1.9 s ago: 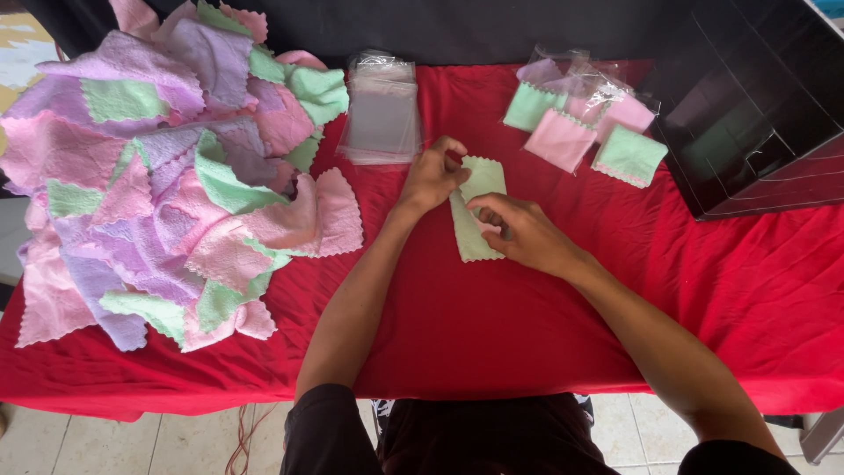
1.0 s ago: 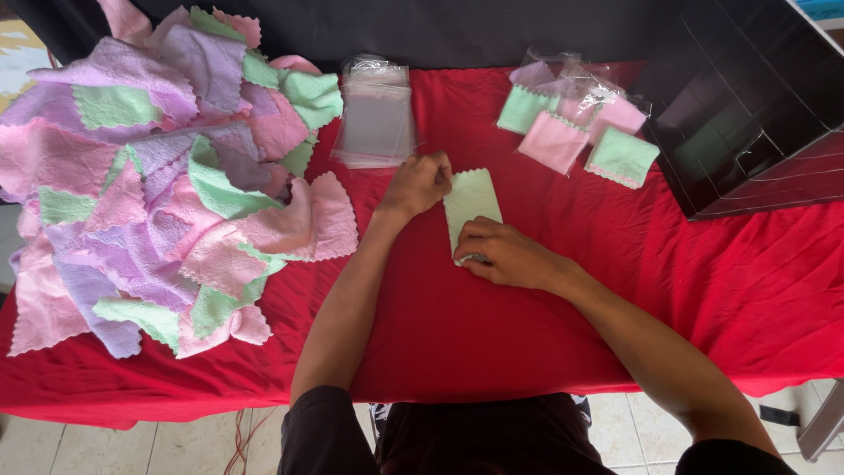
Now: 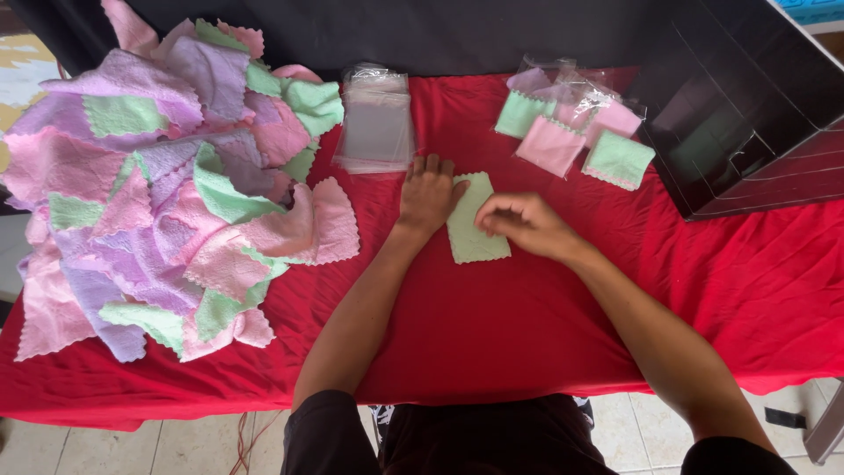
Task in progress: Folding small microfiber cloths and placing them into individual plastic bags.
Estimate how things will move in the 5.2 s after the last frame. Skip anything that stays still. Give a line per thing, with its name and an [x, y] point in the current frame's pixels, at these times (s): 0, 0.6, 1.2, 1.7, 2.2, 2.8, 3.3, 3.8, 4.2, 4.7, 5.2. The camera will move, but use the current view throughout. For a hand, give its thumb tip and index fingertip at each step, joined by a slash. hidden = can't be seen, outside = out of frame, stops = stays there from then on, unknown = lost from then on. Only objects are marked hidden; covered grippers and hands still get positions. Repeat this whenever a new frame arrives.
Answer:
clear plastic bag: hidden hidden hidden hidden hidden hidden hidden [376, 122] [378, 129] [498, 135] [487, 169]
left hand: [465, 186]/[448, 170] [474, 166]/[460, 171] [477, 196]/[473, 184] [464, 188]/[469, 176] [459, 238]/[474, 229] [474, 217]/[478, 189] [467, 228]/[470, 194] [403, 163]/[377, 136] [399, 162]/[373, 148] [483, 203]/[487, 161] [474, 185]/[474, 188]
right hand: [483, 222]/[476, 228] [493, 203]/[508, 163] [485, 190]/[487, 182] [489, 188]/[486, 182] [503, 230]/[495, 225] [485, 211]/[474, 186] [496, 213]/[482, 191] [520, 197]/[492, 187] [516, 199]/[494, 188] [507, 179]/[510, 152] [496, 198]/[497, 201]

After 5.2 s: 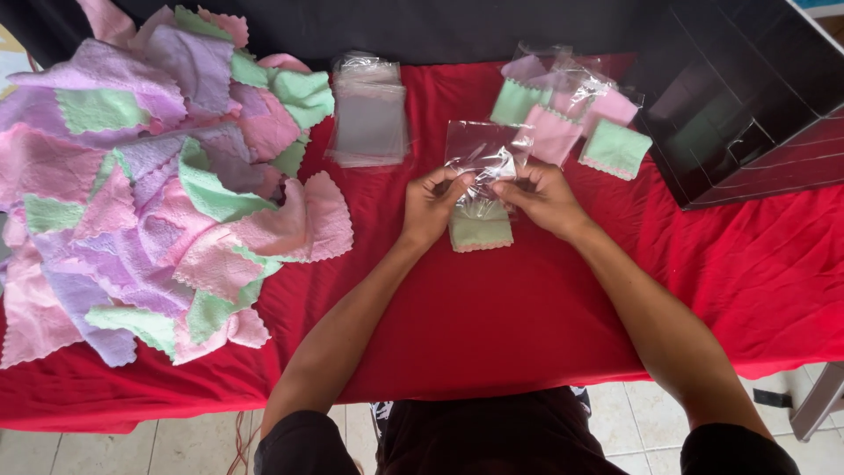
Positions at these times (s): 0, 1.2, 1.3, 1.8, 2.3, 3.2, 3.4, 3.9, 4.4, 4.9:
light green microfiber cloth: [480, 228] [480, 228] [480, 228] [480, 228] [480, 228] [475, 227] [478, 231] [470, 219] [480, 195] [472, 200]
clear plastic bag: [485, 161] [479, 157] [474, 154] [469, 138] [448, 184] [409, 173] [409, 174] [417, 172] [436, 152] [431, 146]
left hand: [472, 177]/[472, 180] [479, 184]/[473, 176] [472, 174]/[469, 171] [438, 154]/[443, 155] [423, 154]/[408, 135] [376, 138]/[369, 118] [374, 136]/[368, 118] [392, 146]/[382, 112] [420, 152]/[430, 123] [437, 158]/[460, 133]
right hand: [495, 190]/[496, 193] [505, 172]/[494, 175] [508, 171]/[503, 174] [522, 160]/[504, 161] [448, 238]/[442, 182] [476, 212]/[482, 206] [474, 229]/[480, 207] [477, 201]/[482, 177] [492, 179]/[503, 164] [479, 185]/[498, 161]

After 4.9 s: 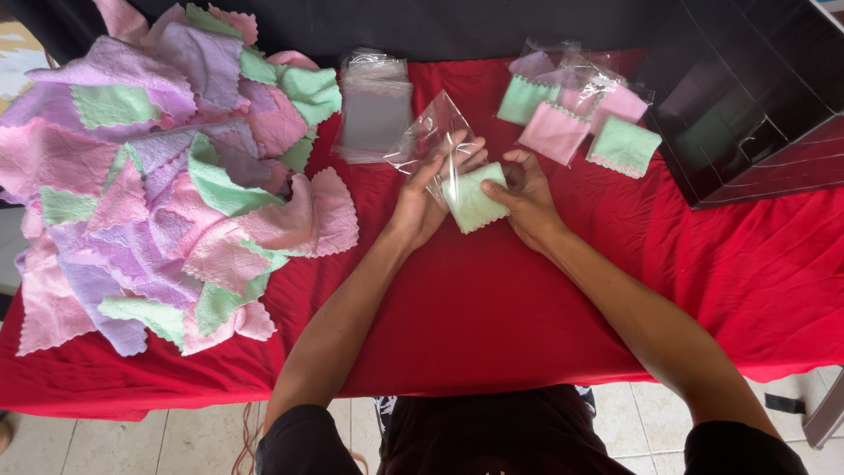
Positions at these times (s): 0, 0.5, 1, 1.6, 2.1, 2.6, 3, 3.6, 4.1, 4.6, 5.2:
light green microfiber cloth: [476, 197] [477, 200] [476, 202] [486, 197] [455, 180] [461, 179] [457, 177] [452, 179] [451, 175] [442, 188] [441, 179]
clear plastic bag: [435, 142] [438, 141] [444, 147] [455, 137] [421, 137] [431, 142] [427, 134] [427, 132] [430, 138] [424, 152] [434, 159]
left hand: [441, 155]/[464, 130] [433, 145]/[458, 131] [452, 163]/[469, 138] [490, 194]/[488, 146] [428, 153]/[442, 133] [425, 144]/[454, 136] [411, 136]/[455, 132] [398, 148]/[452, 134] [389, 151]/[453, 141] [390, 155]/[439, 130] [405, 153]/[447, 138]
right hand: [483, 182]/[503, 158] [486, 183]/[506, 158] [486, 184]/[504, 159] [492, 176]/[502, 161] [458, 226]/[443, 184] [459, 220]/[447, 184] [458, 223]/[441, 183] [451, 220]/[438, 176] [453, 221]/[433, 181] [454, 230]/[427, 199] [454, 229]/[433, 192]

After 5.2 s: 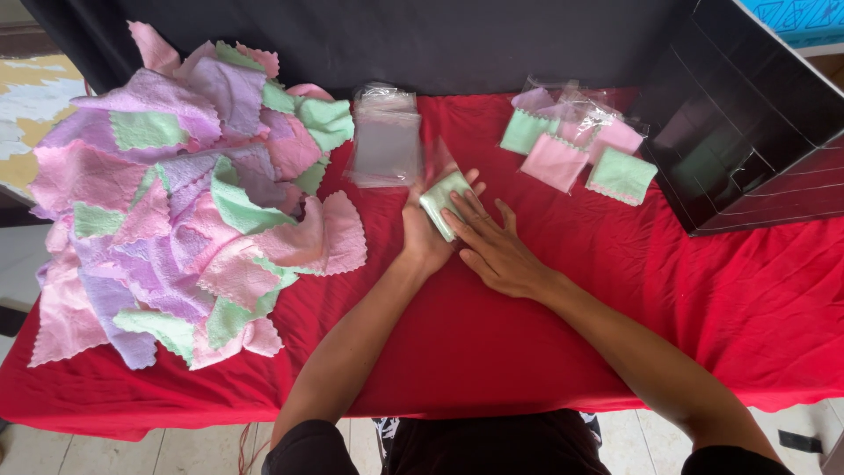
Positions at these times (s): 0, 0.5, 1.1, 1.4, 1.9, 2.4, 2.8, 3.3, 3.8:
light green microfiber cloth: [448, 203] [457, 209] [453, 214] [450, 213] [449, 208] [457, 202] [445, 209] [439, 179] [584, 125]
clear plastic bag: [442, 185] [453, 198] [452, 209] [453, 214] [459, 215] [465, 207] [456, 213] [455, 175] [596, 114]
left hand: [415, 179]/[454, 165] [428, 186]/[459, 173] [408, 190]/[451, 173] [412, 194]/[447, 175] [415, 199]/[449, 178] [415, 169]/[453, 179] [438, 186]/[440, 185] [419, 170]/[417, 154] [427, 176]/[454, 169]
right hand: [460, 251]/[441, 215] [462, 245]/[445, 208] [459, 250]/[440, 214] [462, 249]/[440, 214] [463, 245]/[443, 211] [473, 246]/[453, 219] [474, 248]/[452, 231] [472, 235]/[455, 197] [614, 148]/[611, 122]

